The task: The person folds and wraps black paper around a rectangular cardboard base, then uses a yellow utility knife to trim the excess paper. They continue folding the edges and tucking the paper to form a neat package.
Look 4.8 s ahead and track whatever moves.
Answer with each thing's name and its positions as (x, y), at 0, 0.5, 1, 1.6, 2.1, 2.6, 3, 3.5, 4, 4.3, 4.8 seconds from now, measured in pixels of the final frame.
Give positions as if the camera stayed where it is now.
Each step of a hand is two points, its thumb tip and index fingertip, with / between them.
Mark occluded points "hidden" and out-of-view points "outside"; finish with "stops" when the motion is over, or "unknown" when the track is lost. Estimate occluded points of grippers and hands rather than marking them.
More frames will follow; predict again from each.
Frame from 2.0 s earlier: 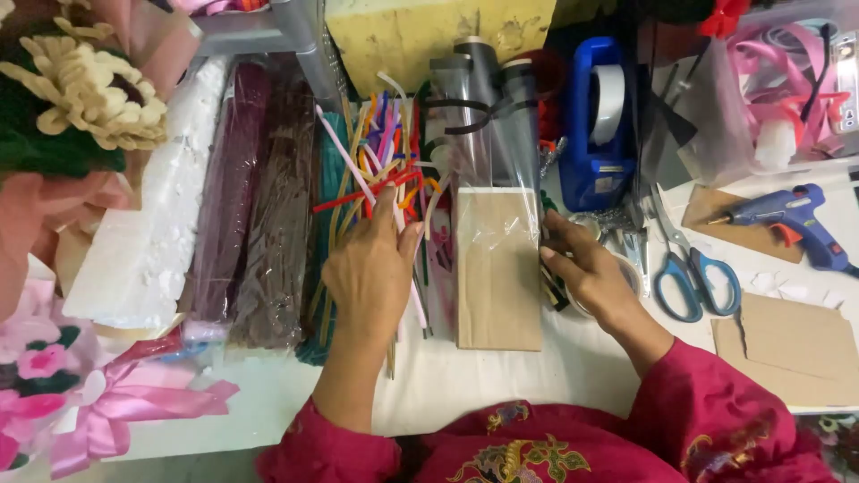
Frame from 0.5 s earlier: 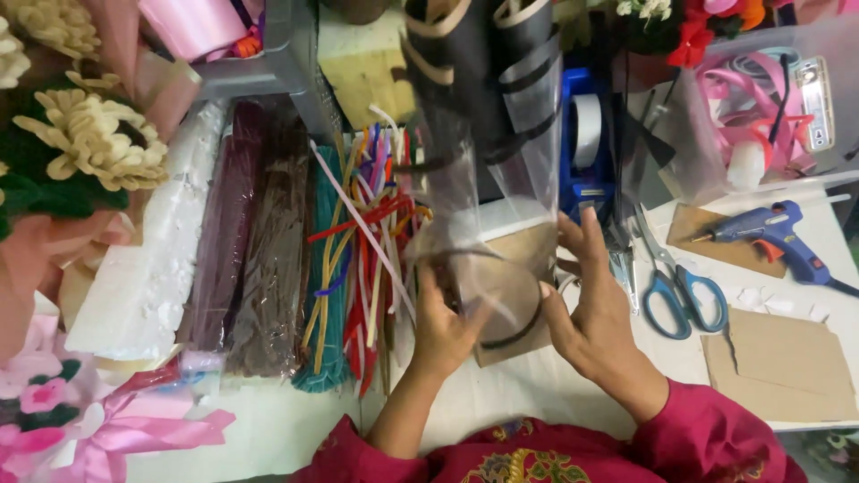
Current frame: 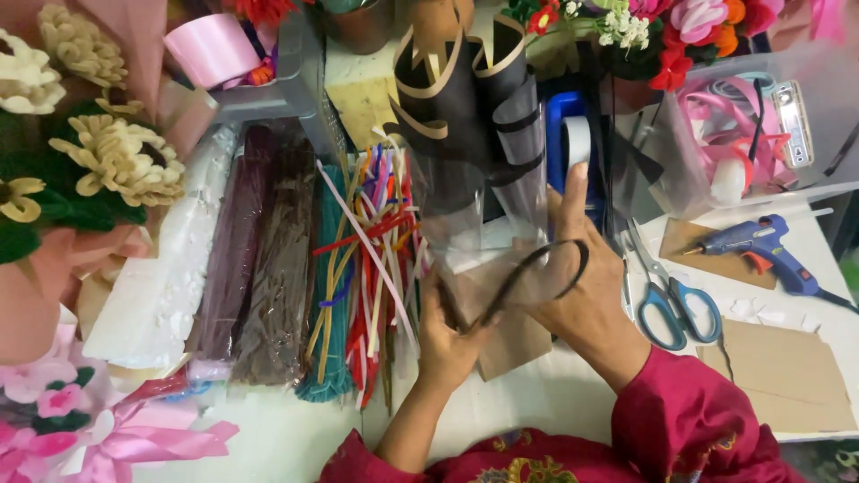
cardboard bouquet base with black and clear wrapping: (486, 262) (478, 250) (476, 253) (482, 252) (483, 239) (475, 229) (444, 238) (412, 224) (365, 233) (349, 246) (378, 241)
black paper sheet with gold edge: hidden hidden hidden hidden hidden hidden hidden (516, 248) (481, 278) (476, 280) (500, 200)
left hand: (503, 316)/(444, 261) (490, 311)/(440, 259) (472, 303)/(425, 253) (486, 302)/(443, 245) (470, 290)/(439, 245) (430, 276)/(423, 253) (426, 269)/(421, 248) (400, 258)/(389, 241) (358, 262)/(348, 248) (340, 274)/(327, 260) (370, 272)/(358, 254)
right hand: (521, 243)/(591, 169) (492, 269)/(471, 258) (556, 212)/(528, 204) (526, 222)/(477, 183) (470, 235)/(455, 191) (467, 220)/(452, 181) (466, 273)/(454, 225) (549, 244)/(553, 191) (495, 252)/(483, 229) (496, 242)/(491, 219) (548, 181)/(552, 182)

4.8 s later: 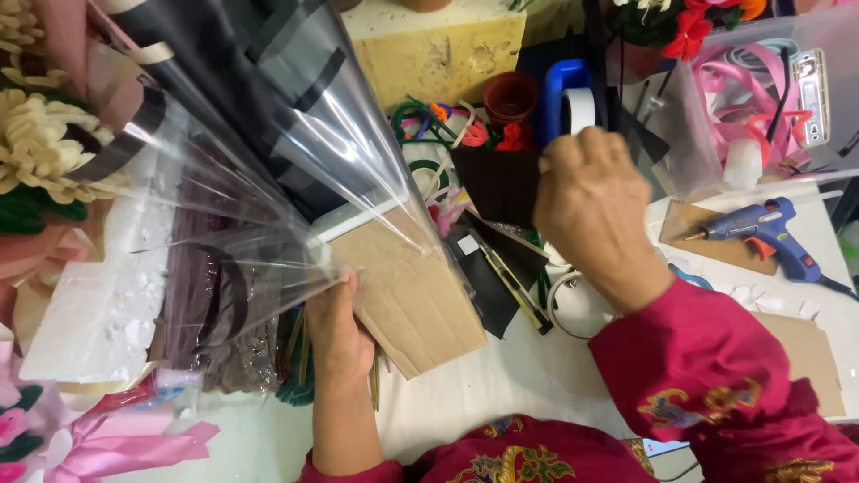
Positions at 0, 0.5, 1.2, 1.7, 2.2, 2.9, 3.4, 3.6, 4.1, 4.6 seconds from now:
cardboard bouquet base with black and clear wrapping: (362, 231) (340, 254) (364, 249) (475, 243) stops
black paper sheet with gold edge: (499, 185) (493, 279) (545, 170) (630, 242) (650, 349) (570, 309) (656, 175) (643, 137) (647, 106) (670, 180)
black paper sheet with gold edge: (483, 284) (487, 284) (544, 178) (625, 249) (653, 355) (586, 322) (656, 179) (643, 144) (639, 113) (642, 137)
left hand: (354, 267)/(341, 245) (326, 286)/(324, 264) (350, 296)/(345, 265) (453, 259)/(426, 236) (499, 318)/(473, 282) (530, 289)/(522, 266) (536, 304)/(533, 278) (534, 313)/(531, 287) (533, 314)/(531, 287) (531, 321)/(518, 262)
right hand: (554, 164)/(558, 165) (540, 246)/(541, 240) (631, 174)/(603, 145) (729, 210)/(711, 190) (667, 292)/(641, 290) (656, 339)/(628, 253) (689, 199)/(722, 160) (663, 156)/(682, 128) (652, 137)/(693, 104) (654, 210)/(659, 167)

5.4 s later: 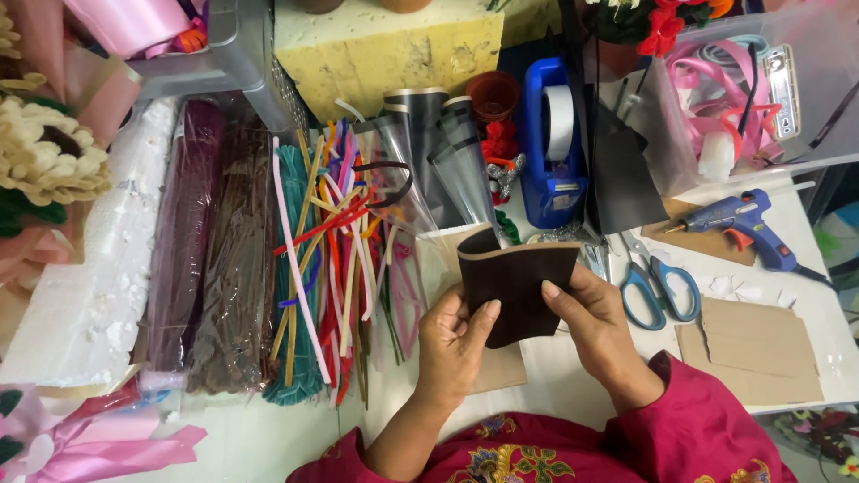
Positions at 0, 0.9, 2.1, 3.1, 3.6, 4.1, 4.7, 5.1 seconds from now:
black paper sheet with gold edge: (515, 287) (511, 296) (490, 299) (462, 279) (469, 286) (466, 293) (460, 296) (457, 306)
left hand: (495, 305)/(495, 288) (488, 307)/(495, 280) (462, 297)/(467, 271) (436, 295)/(459, 268) (460, 307)/(474, 315) (455, 314)/(449, 257) (465, 311)/(452, 341) (449, 310)/(469, 276)
right hand: (547, 286)/(529, 270) (554, 266)/(530, 265) (541, 276)/(555, 306) (504, 322)/(509, 265) (490, 317)/(517, 245) (485, 327)/(477, 329) (479, 328)/(493, 333) (469, 335)/(474, 335)

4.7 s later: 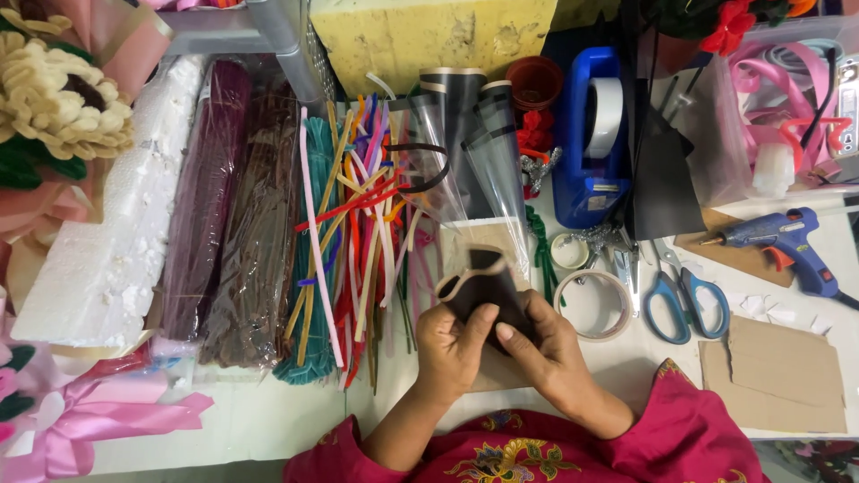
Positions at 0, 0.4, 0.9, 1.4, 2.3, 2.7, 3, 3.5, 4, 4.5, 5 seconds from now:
cardboard bouquet base with black and clear wrapping: (478, 231) (478, 231) (478, 231) (478, 231) (478, 231) (478, 231) (478, 231) (486, 237) (486, 262) (491, 267) (494, 283)
black paper sheet with gold edge: (486, 293) (482, 303) (462, 321) (479, 256) (452, 246) (455, 232) (449, 246) (457, 275) (448, 303) (470, 321) (464, 359)
left hand: (491, 309)/(473, 338) (479, 309)/(500, 274) (476, 328)/(422, 265) (438, 259)/(452, 246) (450, 261)/(438, 245) (460, 253)/(446, 248) (462, 252)/(426, 230) (479, 257)/(442, 201) (455, 279)/(435, 237) (468, 303)/(448, 258) (398, 258)/(401, 256)
right hand: (502, 328)/(516, 334) (490, 333)/(494, 333) (487, 346)/(493, 348) (488, 280)/(492, 286) (466, 260)/(483, 257) (471, 253)/(488, 252) (474, 256)/(487, 251) (498, 280)/(490, 260) (505, 311)/(489, 292) (525, 326)/(516, 311) (530, 326)/(512, 327)

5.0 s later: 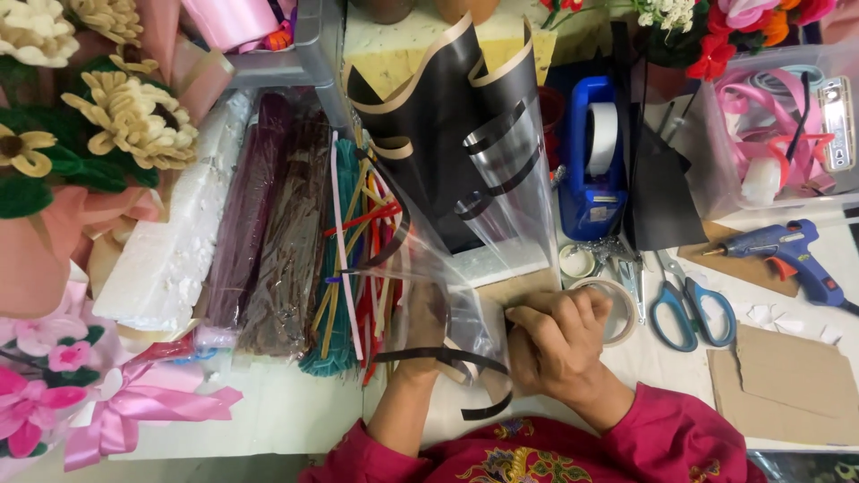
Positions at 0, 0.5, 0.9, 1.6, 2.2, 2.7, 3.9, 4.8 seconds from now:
cardboard bouquet base with black and clear wrapping: (499, 279) (494, 282) (493, 283) (479, 251) (483, 250) (480, 255) (482, 267) (483, 266)
black paper sheet with gold edge: (472, 349) (453, 337) (448, 339) (463, 289) (503, 285) (506, 310) (494, 328) (497, 358)
left hand: (414, 261)/(416, 258) (423, 258)/(455, 277) (415, 263)/(463, 253) (474, 274)/(433, 233) (492, 279)/(434, 232) (485, 291)/(447, 238) (473, 298)/(450, 262) (481, 297)/(461, 259)
right hand: (531, 314)/(514, 314) (505, 328)/(490, 309) (487, 336)/(484, 316) (532, 290)/(531, 256) (519, 281)/(524, 282) (499, 295)/(515, 281) (512, 287)/(501, 269) (524, 306)/(470, 262)

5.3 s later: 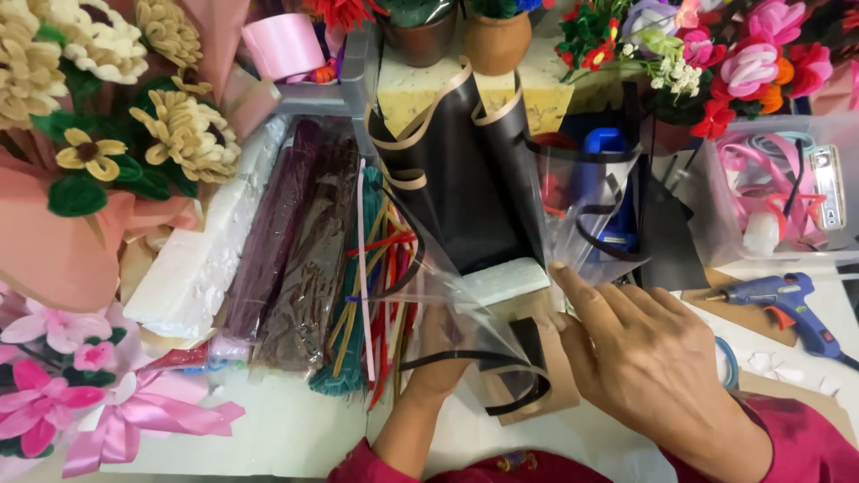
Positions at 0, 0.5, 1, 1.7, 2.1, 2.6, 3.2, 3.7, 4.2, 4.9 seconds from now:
cardboard bouquet base with black and clear wrapping: (505, 295) (504, 292) (509, 289) (504, 287) (501, 284) (503, 284) (499, 279) (500, 290) (494, 282) (467, 283)
black paper sheet with gold edge: (521, 365) (522, 362) (532, 357) (526, 357) (523, 358) (514, 359) (504, 360) (508, 361) (538, 349) (574, 290)
left hand: (476, 313)/(470, 301) (482, 313)/(475, 321) (498, 325)/(471, 270) (494, 313)/(475, 267) (485, 312)/(466, 265) (500, 322)/(476, 285) (495, 306)/(462, 261) (483, 298)/(443, 249) (478, 331)/(419, 257) (452, 307)/(444, 284)
right hand: (561, 311)/(560, 267) (595, 285)/(592, 260) (588, 316)/(562, 290) (469, 400)/(457, 299) (530, 411)/(494, 288) (480, 340)/(508, 348) (476, 390)/(468, 289) (538, 340)/(517, 315) (584, 350)/(551, 319) (593, 292)/(592, 278)

